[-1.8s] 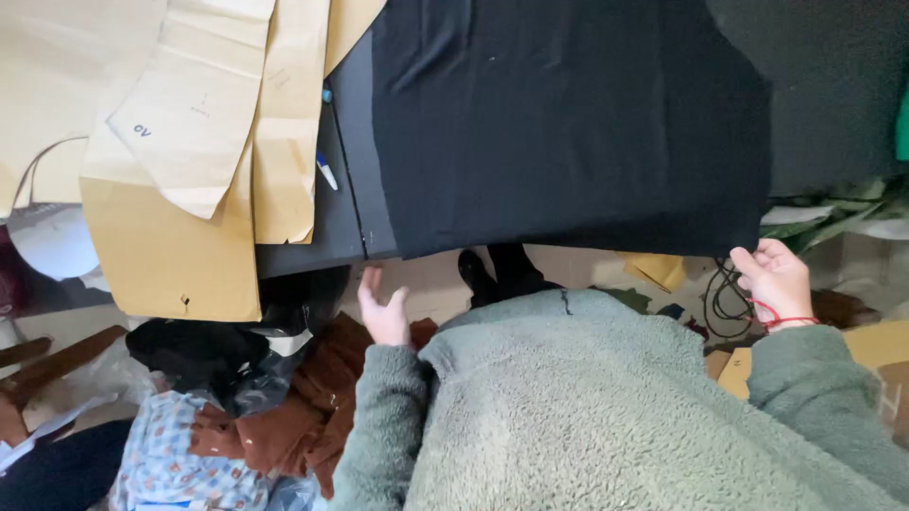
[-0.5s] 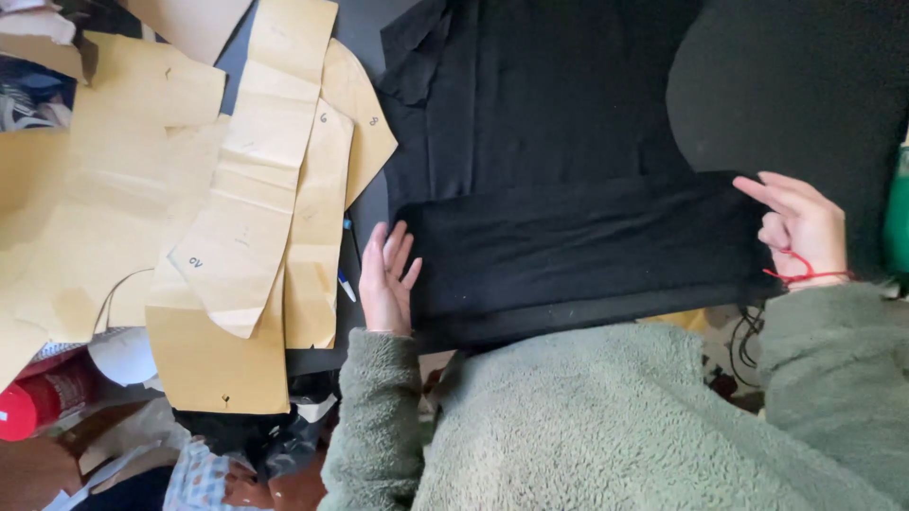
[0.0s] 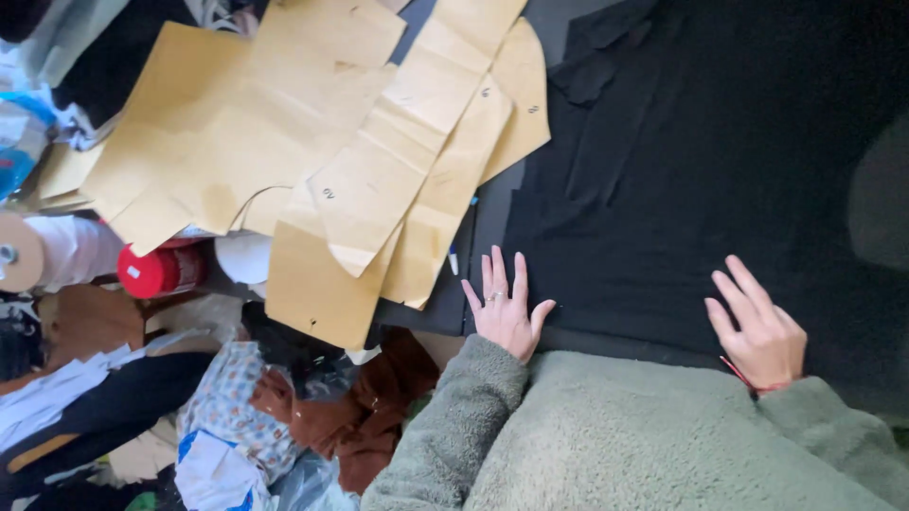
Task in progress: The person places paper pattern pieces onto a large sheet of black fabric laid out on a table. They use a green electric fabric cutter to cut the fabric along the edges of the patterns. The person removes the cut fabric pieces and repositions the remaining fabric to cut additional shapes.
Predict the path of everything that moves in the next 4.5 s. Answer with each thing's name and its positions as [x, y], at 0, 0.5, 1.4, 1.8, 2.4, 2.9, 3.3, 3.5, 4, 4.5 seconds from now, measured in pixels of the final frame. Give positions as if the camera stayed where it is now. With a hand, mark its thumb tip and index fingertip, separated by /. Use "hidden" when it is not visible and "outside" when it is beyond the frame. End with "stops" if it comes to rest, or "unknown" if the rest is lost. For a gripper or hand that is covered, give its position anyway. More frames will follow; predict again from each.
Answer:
black fabric sheet: [689, 192] [700, 177] stops
narrow bodice paper pattern: [284, 106] [284, 106] [284, 106] [273, 117] [472, 227] [676, 303] [677, 298] [677, 297] [680, 298] [681, 289]
left hand: [552, 307]/[520, 258] [455, 238]/[429, 207] [240, 229]/[196, 234] [242, 222]/[220, 228] [601, 357]/[605, 317] [416, 243]/[505, 244] [537, 294]/[532, 284] [535, 303]/[519, 294] [541, 297]/[519, 293] [544, 298]/[524, 288]
right hand: [709, 305]/[716, 284] [624, 254]/[616, 235] [617, 266]/[609, 246] [613, 266]/[604, 247] [604, 235]/[592, 221] [806, 403]/[783, 374] [816, 373]/[795, 353] [805, 368]/[792, 350] [800, 381]/[794, 361] [798, 364]/[815, 359]

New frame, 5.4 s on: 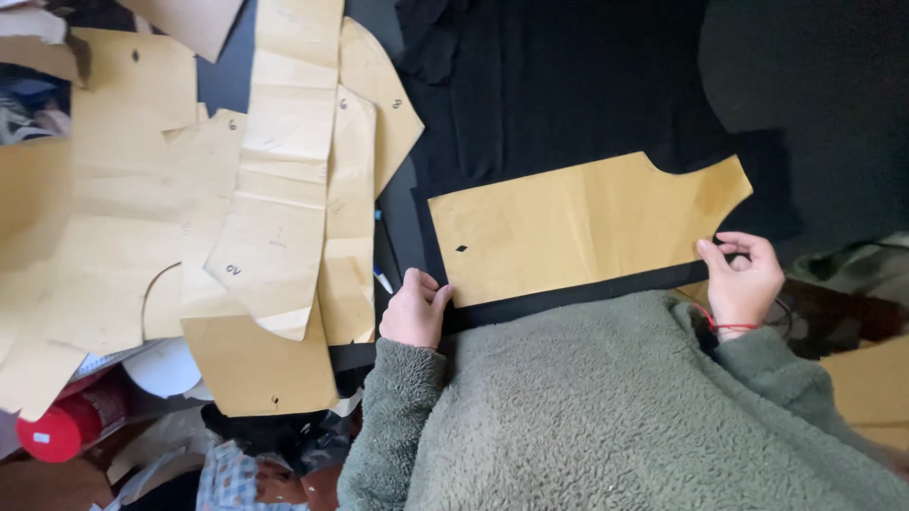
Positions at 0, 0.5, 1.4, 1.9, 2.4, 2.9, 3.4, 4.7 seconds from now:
sleeve paper pattern marked 4: [28, 255] [28, 255] [28, 255] [70, 304] outside outside [478, 139] [591, 72]
left hand: [449, 289]/[430, 290] [367, 286]/[351, 276] [331, 285]/[267, 263] [126, 396]/[99, 409] outside outside [448, 270]/[443, 237] [454, 134]/[431, 104]
right hand: [703, 245]/[721, 239] [630, 195]/[640, 192] [586, 204]/[590, 195] [546, 229]/[547, 214] [530, 237]/[529, 220] [525, 232]/[521, 218] [492, 222]/[483, 191] [691, 93]/[741, 55]

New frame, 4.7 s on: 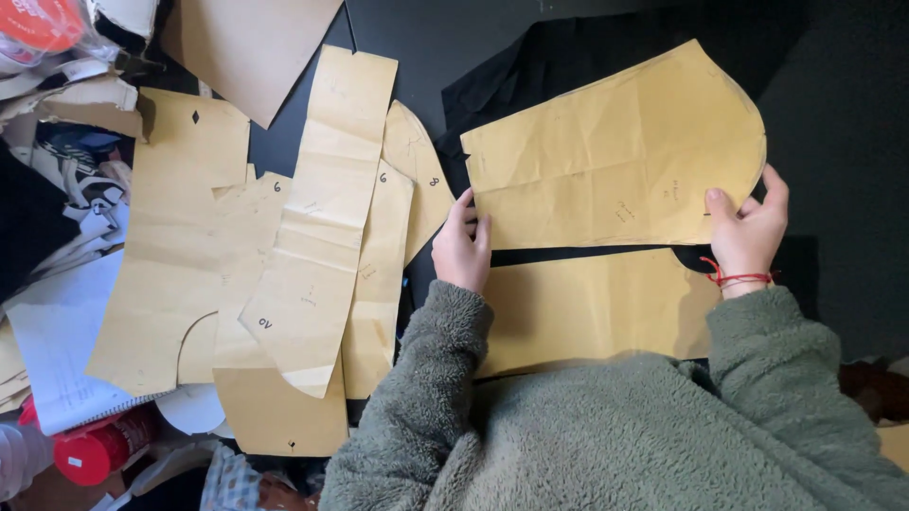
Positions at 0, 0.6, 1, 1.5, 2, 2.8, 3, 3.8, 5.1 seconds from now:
black fabric sheet: [611, 248] [609, 246] [612, 225] stops
sleeve paper pattern marked 4: [618, 163] [631, 167] [654, 175] [634, 158] [624, 158] [628, 155] [616, 151] [619, 151] [605, 160]
left hand: [487, 218]/[468, 190] [450, 136]/[461, 107] [489, 150]/[472, 145] [471, 130]/[484, 124] [497, 213]/[486, 172] [489, 213]/[477, 184] [481, 212]/[472, 179] [472, 216]/[472, 196] [477, 224]/[468, 190]
right hand: [712, 193]/[762, 164] [751, 202]/[776, 183] [774, 212]/[790, 201] [748, 204]/[761, 189] [744, 199]/[765, 183] [744, 190]/[761, 177] [736, 187]/[752, 173] [738, 181]/[754, 167] [702, 166]/[739, 122]

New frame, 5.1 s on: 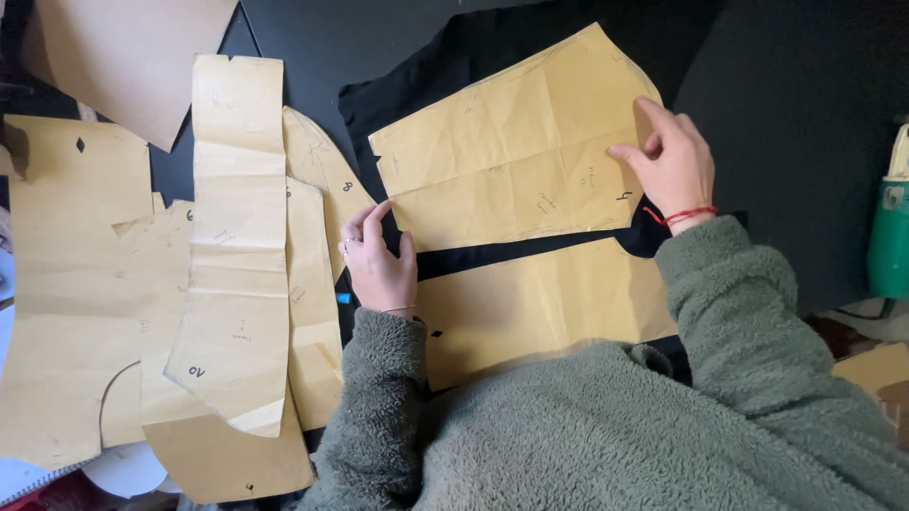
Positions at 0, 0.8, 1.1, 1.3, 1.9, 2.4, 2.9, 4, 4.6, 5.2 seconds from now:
black fabric sheet: [525, 227] [511, 201] [452, 176] [451, 177] [506, 213] [520, 217] stops
sleeve paper pattern marked 4: [525, 153] [506, 149] stops
left hand: [403, 236]/[386, 203] [343, 108]/[321, 106] [357, 141]/[353, 136] [357, 138]/[350, 125] [366, 182]/[352, 156] [503, 272]/[509, 254] [627, 336]/[653, 280] [663, 277]/[690, 248] [665, 279]/[692, 246] [657, 276]/[693, 246]
right hand: [618, 149]/[645, 102] [389, 229]/[364, 171] [416, 201]/[416, 169] [397, 200]/[395, 167] [462, 204]/[453, 169] [752, 266]/[756, 253] [725, 283]/[727, 270] [725, 202]/[737, 191] [746, 216]/[754, 214] [700, 218]/[702, 210]

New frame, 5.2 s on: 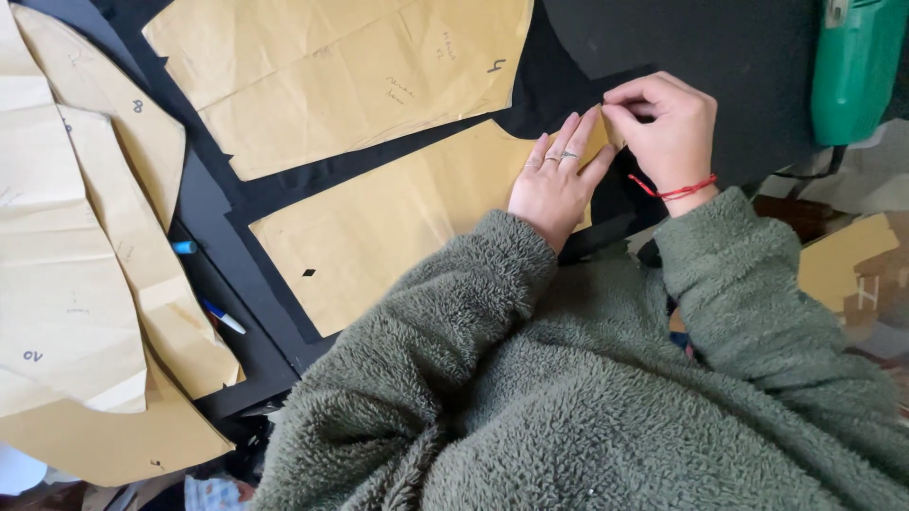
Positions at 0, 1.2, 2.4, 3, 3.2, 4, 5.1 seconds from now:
left hand: [575, 186]/[610, 142] [583, 186]/[606, 131] [513, 244]/[502, 158] [495, 255]/[489, 186] [415, 297]/[404, 254] [388, 358]/[372, 323] [362, 316]/[280, 270]
right hand: [609, 104]/[610, 93] [601, 185]/[606, 177] [509, 142]/[510, 138] [602, 98]/[599, 93] [545, 134]/[549, 121] [287, 365]/[283, 353] [315, 234]/[304, 225]

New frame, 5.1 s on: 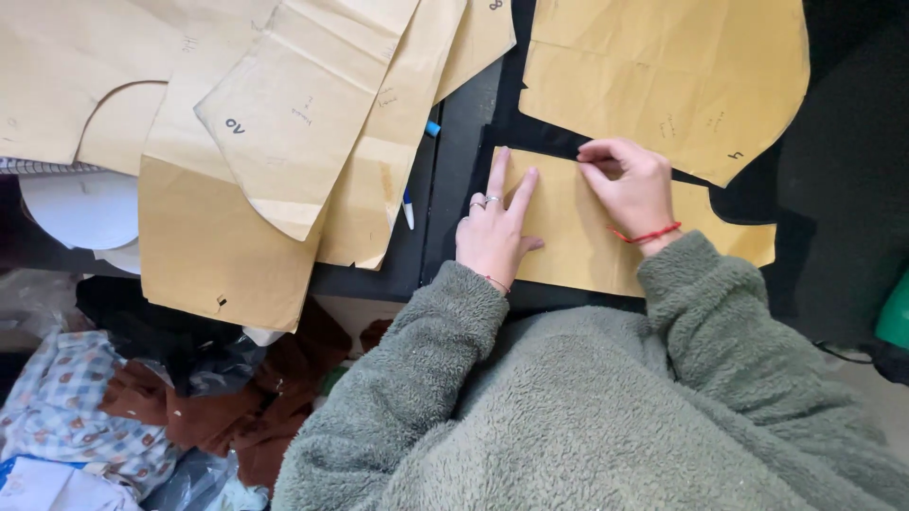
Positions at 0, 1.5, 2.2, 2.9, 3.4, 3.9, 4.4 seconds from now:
bodice paper pattern with handwriting: [78, 64] [78, 64] [78, 64] outside hidden outside outside
sleeve paper pattern marked 6: [393, 142] [393, 142] [388, 100] [405, 215] hidden hidden hidden
left hand: [536, 251]/[532, 168] [432, 196]/[397, 165] [470, 211]/[439, 157] [40, 89]/[5, 90] [487, 174]/[487, 167] [598, 242]/[590, 231] [657, 286]/[695, 277]
right hand: [583, 162]/[584, 150] [689, 193]/[699, 182] [677, 190]/[685, 180] [676, 186]/[682, 176] [639, 194]/[627, 172] [589, 196]/[582, 189] [774, 302]/[792, 285]

